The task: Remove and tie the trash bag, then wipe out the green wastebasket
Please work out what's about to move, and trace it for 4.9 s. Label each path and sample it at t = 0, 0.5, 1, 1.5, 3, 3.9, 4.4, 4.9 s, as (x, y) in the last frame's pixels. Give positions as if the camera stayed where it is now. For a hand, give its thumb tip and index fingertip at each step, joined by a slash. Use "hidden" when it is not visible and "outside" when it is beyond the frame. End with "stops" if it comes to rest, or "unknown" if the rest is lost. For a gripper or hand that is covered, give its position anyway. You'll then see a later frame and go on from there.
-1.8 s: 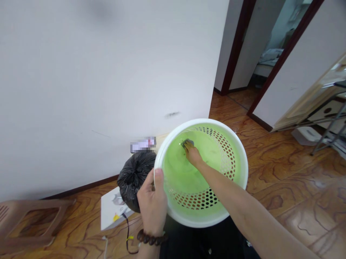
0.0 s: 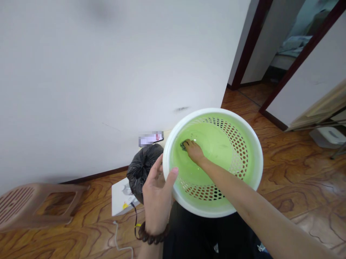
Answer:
green wastebasket with white rim: (212, 162) (214, 172) (212, 194) (222, 207) (238, 204) (213, 190) (217, 191) (213, 187)
small dark cleaning cloth: (185, 145) (182, 153) (182, 159) (192, 151) (197, 158) (192, 147) (190, 148) (180, 166)
left hand: (176, 169)/(167, 156) (190, 198)/(191, 197) (174, 216)/(180, 212) (182, 230)/(184, 221) (211, 225)/(201, 205) (192, 230)/(174, 202) (193, 231)/(177, 206) (190, 230)/(175, 203)
right hand: (188, 147)/(184, 145) (188, 159)/(180, 154) (187, 163)/(182, 161) (195, 161)/(190, 157) (199, 165)/(196, 161) (196, 152)/(190, 148) (192, 157)/(186, 152) (183, 165)/(180, 164)

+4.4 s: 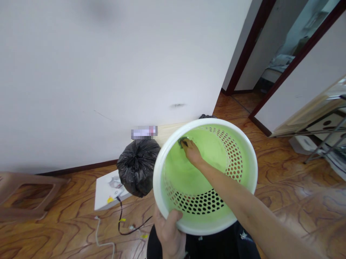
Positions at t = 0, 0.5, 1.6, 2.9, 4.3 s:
green wastebasket with white rim: (204, 176) (201, 172) (203, 171) (202, 170) (198, 169)
small dark cleaning cloth: (183, 142) (172, 158) (180, 148) (178, 144) (185, 144)
right hand: (184, 150)/(179, 146) (175, 157)/(172, 157) (182, 154)/(179, 153) (177, 155)/(173, 155) (187, 149)/(183, 148)

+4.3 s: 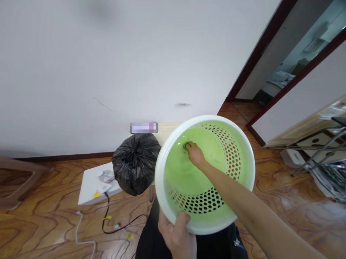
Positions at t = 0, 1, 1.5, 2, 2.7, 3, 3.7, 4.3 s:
green wastebasket with white rim: (204, 173) (210, 167) (207, 165) (215, 164) (219, 168) (217, 172) (213, 166) (207, 164)
small dark cleaning cloth: (187, 145) (182, 152) (180, 151) (189, 147) (191, 144) (190, 141) (184, 142) (179, 141)
left hand: (187, 210)/(173, 192) (188, 183)/(175, 174) (193, 126)/(185, 120) (206, 120)/(189, 129) (205, 132)/(189, 137) (199, 129)/(185, 144) (190, 130)/(180, 147) (186, 124)/(177, 139)
right hand: (188, 151)/(184, 149) (185, 156)/(180, 155) (178, 158)/(177, 152) (191, 158)/(185, 151) (192, 147)/(188, 143) (192, 144)/(188, 142) (185, 149)/(181, 146) (181, 147)/(176, 146)

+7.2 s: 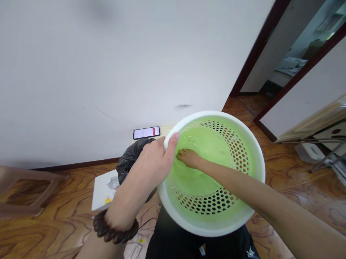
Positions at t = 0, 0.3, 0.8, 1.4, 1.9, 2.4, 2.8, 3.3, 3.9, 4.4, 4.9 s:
green wastebasket with white rim: (211, 173) (213, 177) (230, 186) (232, 188) (227, 183) (221, 182) (219, 177) (215, 176) (216, 172) (217, 176) (219, 186)
small dark cleaning cloth: (178, 155) (187, 146) (185, 161) (190, 153) (195, 146) (190, 148) (189, 145) (188, 143) (187, 140) (185, 150) (184, 159)
left hand: (176, 139)/(174, 149) (177, 142)/(170, 154) (223, 123)/(210, 125) (220, 130)/(205, 135) (216, 130)/(201, 135) (208, 127)/(196, 132) (203, 127)/(193, 132) (195, 125)/(188, 129) (192, 126)/(187, 126) (197, 129)/(192, 128) (191, 135)/(181, 126)
right hand: (191, 158)/(183, 149) (199, 159)/(192, 149) (188, 162)/(186, 163) (190, 159)/(188, 152) (185, 160)/(184, 154) (185, 156)/(184, 150) (185, 151)/(182, 148) unknown

